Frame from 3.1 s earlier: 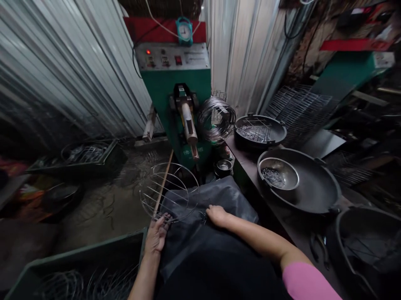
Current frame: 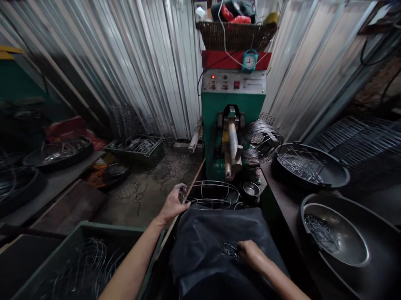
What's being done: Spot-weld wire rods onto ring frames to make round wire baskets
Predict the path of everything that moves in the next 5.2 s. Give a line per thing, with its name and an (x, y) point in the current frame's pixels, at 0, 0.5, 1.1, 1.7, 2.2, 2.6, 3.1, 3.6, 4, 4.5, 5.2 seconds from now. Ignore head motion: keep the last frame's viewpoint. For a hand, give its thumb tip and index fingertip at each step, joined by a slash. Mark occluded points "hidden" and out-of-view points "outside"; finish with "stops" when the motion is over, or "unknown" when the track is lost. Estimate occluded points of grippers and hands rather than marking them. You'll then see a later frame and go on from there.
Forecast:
round wire basket: (211, 196) (216, 191) (222, 194) (222, 191) (222, 182) (222, 176) (221, 175) stops
handful of short wire rods: (239, 247) (247, 248) (253, 238) (258, 237) (255, 225) (245, 193) (238, 187) (237, 189) (234, 188) stops
left hand: (189, 204)/(185, 187) (201, 198)/(196, 187) (206, 199)/(199, 196) (206, 195)/(199, 202) (208, 181)/(200, 185) (208, 174)/(201, 178) (208, 172)/(199, 176) stops
right hand: (244, 251)/(242, 255) (245, 250)/(245, 253) (254, 241)/(254, 238) (258, 238)/(256, 237) (253, 229)/(255, 231) (249, 193)/(248, 192) (238, 188)/(236, 188) (235, 191)/(233, 191) (233, 191)/(231, 191) stops

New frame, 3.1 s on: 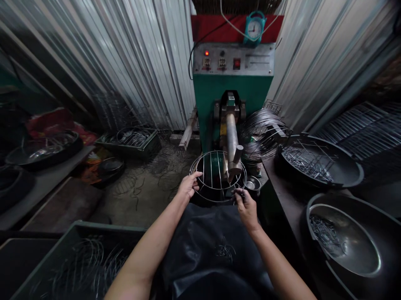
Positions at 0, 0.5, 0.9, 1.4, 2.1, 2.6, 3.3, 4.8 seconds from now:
handful of short wire rods: (237, 191) (236, 192) (233, 192) (232, 192) (231, 192) (234, 190) (235, 187) (260, 215)
right hand: (237, 193)/(235, 192) (233, 195)/(231, 194) (231, 195)/(229, 195) (231, 195)/(228, 193) (229, 193)/(229, 193) (232, 192)/(231, 192) (234, 190)/(232, 189) (258, 214)/(257, 211)

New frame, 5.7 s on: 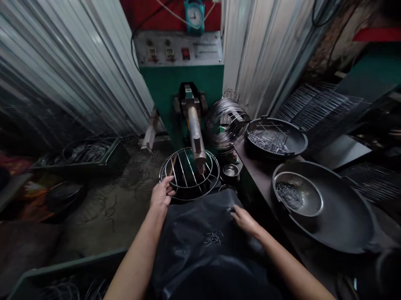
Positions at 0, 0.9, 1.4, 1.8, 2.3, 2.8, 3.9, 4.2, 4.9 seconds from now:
handful of short wire rods: (231, 209) (222, 224) (210, 185) (209, 180) (206, 182) (205, 179) (228, 206) (230, 209) (230, 212)
right hand: (231, 214)/(229, 215) (226, 231)/(222, 231) (212, 186)/(210, 186) (207, 181)/(205, 181) (204, 184)/(203, 184) (204, 181)/(203, 182) (228, 206)/(225, 202) (230, 209)/(228, 210) (230, 215)/(229, 213)

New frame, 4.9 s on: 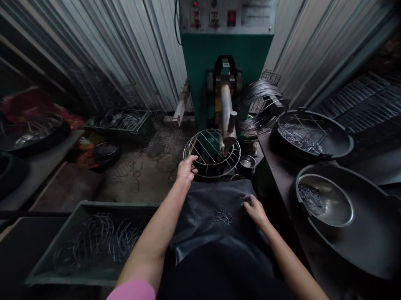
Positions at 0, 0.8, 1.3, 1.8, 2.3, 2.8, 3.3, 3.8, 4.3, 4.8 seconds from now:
handful of short wire rods: (245, 200) (230, 207) (235, 212) (237, 178) (240, 189) (236, 175) (229, 157) (226, 163) stops
left hand: (198, 157)/(190, 160) (200, 157)/(192, 159) (200, 157)/(191, 159) (201, 155)/(192, 157) (199, 153)/(191, 157) (200, 154)/(192, 157) (198, 150)/(191, 154) (200, 152)/(192, 155) (203, 149)/(195, 153) (203, 148)/(194, 153)
right hand: (245, 203)/(243, 201) (229, 212)/(226, 207) (234, 215)/(232, 210) (238, 179)/(237, 177) (239, 189)/(240, 186) (238, 176)/(237, 175) (229, 161)/(228, 159) (225, 164)/(225, 164) stops

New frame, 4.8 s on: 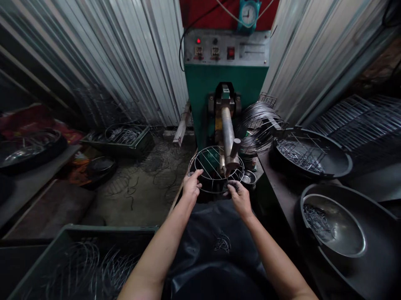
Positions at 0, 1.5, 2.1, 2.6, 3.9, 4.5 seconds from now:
handful of short wire rods: (229, 183) (251, 223) (239, 196) (228, 188) (237, 186) (248, 231)
left hand: (203, 170)/(194, 174) (199, 174)/(190, 178) (205, 174)/(195, 174) (203, 172)/(193, 171) (204, 170)/(195, 173) (195, 163)/(192, 168)
right hand: (228, 184)/(227, 184) (250, 218)/(249, 217) (240, 200)/(238, 198) (228, 190)/(227, 188) (240, 186)/(237, 183) (250, 234)/(244, 231)

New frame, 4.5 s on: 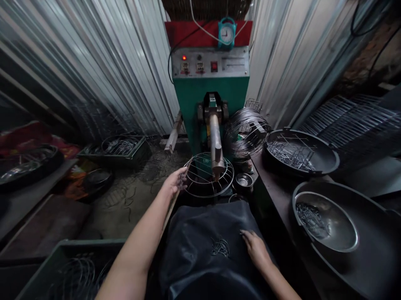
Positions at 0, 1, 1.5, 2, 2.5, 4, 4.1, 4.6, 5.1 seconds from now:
round wire basket: (208, 175) (202, 180) (204, 177) (202, 176) (205, 175) stops
handful of short wire rods: (242, 233) (236, 232) (220, 192) (234, 209) (219, 191) (240, 215) (235, 200) (217, 188) (220, 188)
left hand: (187, 169)/(185, 174) (187, 179)/(180, 185) (190, 178)/(183, 182) (189, 176)/(180, 182) unknown
right hand: (244, 236)/(239, 234) (236, 232)/(234, 231) (220, 193)/(219, 193) (233, 208)/(233, 210) (218, 193)/(217, 194) (239, 211)/(236, 211) (234, 202)/(230, 200) (215, 189)/(215, 190) (218, 188)/(218, 189)

